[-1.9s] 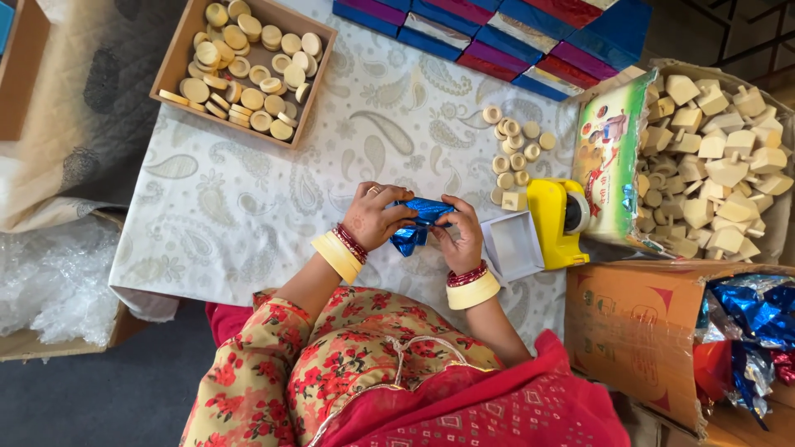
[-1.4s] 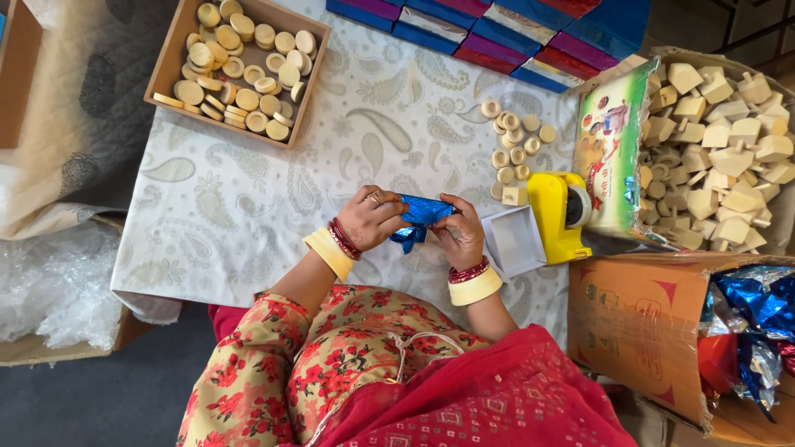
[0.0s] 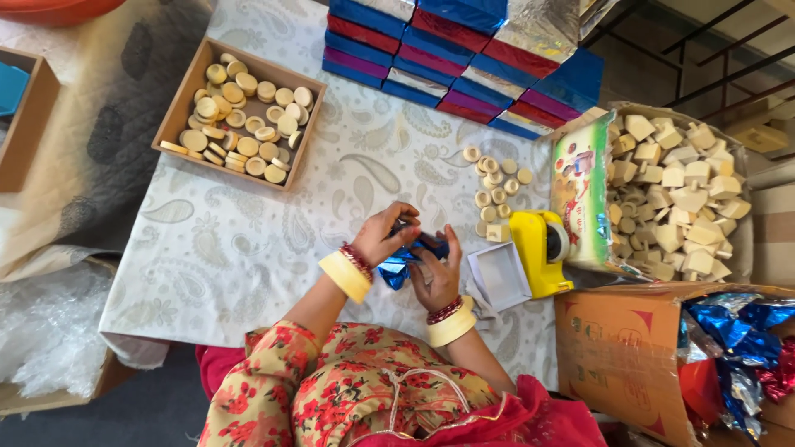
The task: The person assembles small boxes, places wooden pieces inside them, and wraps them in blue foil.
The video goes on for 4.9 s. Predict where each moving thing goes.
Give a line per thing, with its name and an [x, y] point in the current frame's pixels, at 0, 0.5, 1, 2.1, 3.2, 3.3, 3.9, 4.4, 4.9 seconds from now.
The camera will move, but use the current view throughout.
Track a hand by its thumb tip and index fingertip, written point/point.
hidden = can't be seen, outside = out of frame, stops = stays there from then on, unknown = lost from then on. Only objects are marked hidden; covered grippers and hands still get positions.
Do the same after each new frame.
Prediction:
left hand: [409, 226]/[409, 212] [403, 240]/[399, 205] [404, 241]/[403, 217] [377, 231]/[382, 206] [391, 261]/[394, 240] [389, 258]/[393, 245] stops
right hand: [413, 262]/[416, 248] [427, 258]/[440, 238] [424, 248]/[428, 223] [413, 242]/[413, 223] [417, 254]/[419, 245] [416, 251]/[417, 245] [437, 251]/[433, 235] [427, 255]/[428, 253] [424, 254]/[431, 260]

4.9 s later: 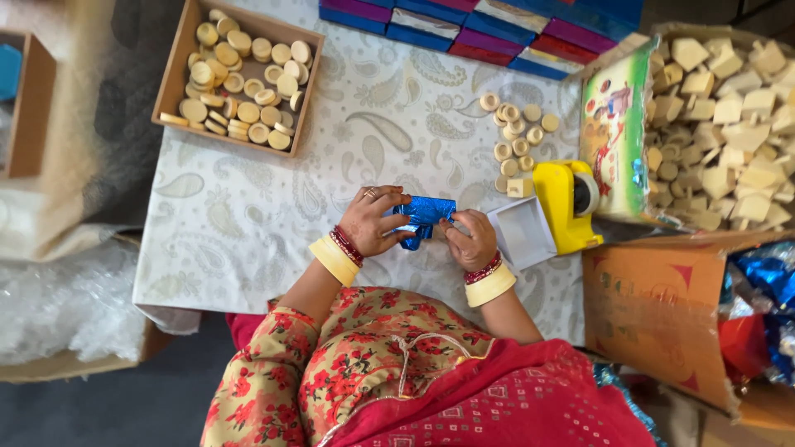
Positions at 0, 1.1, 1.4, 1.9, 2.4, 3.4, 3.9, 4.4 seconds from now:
small box wrapped in blue foil: [424, 215] [414, 201] stops
left hand: [405, 230]/[405, 222] [402, 216]/[423, 206] [400, 204]/[414, 193] [407, 203]/[419, 192] [407, 200]/[419, 189] [407, 206]/[422, 194] [404, 205]/[405, 187] [399, 201]/[393, 178]
right hand: [441, 223]/[448, 230] [573, 235]/[582, 222] [570, 220]/[574, 216] [575, 226]/[576, 225] [560, 249]/[571, 251] [421, 192]/[442, 184] [424, 195]/[463, 167] [549, 202]/[570, 190]

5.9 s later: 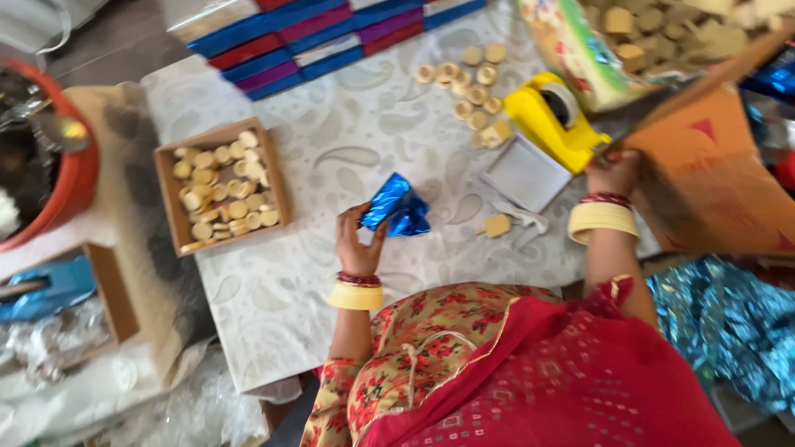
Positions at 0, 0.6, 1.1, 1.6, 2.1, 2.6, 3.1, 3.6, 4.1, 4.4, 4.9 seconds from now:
left hand: [383, 221]/[366, 206] [393, 213]/[374, 206] [400, 221]/[382, 211] [384, 223]/[374, 199] [383, 225]/[379, 208] [352, 228]/[338, 225] [375, 238]/[351, 230] [389, 228]/[349, 201] [394, 229]/[393, 209] [396, 214]/[390, 209] [369, 203]/[372, 205]
right hand: [593, 155]/[615, 153] [539, 186]/[552, 170] [405, 205]/[416, 187] [388, 213]/[404, 188] [390, 215]/[416, 184] [423, 202]/[447, 186] [408, 213]/[412, 210] [419, 216]/[402, 183] [432, 216]/[409, 185] [427, 217]/[411, 183] [431, 209]/[422, 197]

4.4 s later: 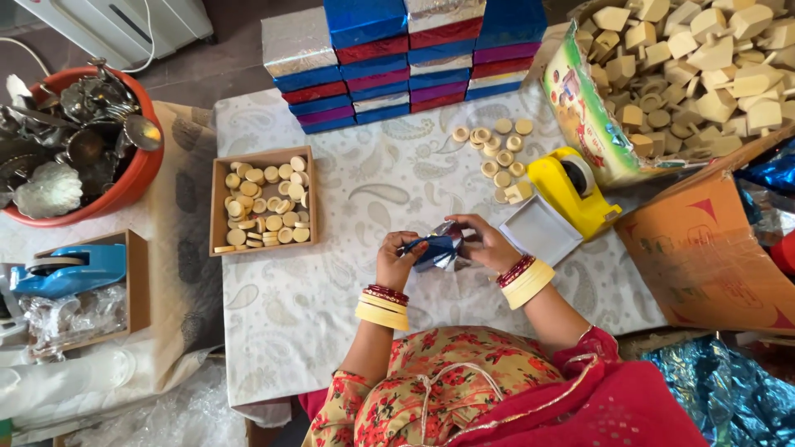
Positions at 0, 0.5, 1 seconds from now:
left hand: [425, 247]/[420, 242] [402, 233]/[404, 236] [426, 255]/[426, 240]
right hand: [457, 253]/[448, 220] [460, 248]/[453, 235] [472, 236]/[468, 217]

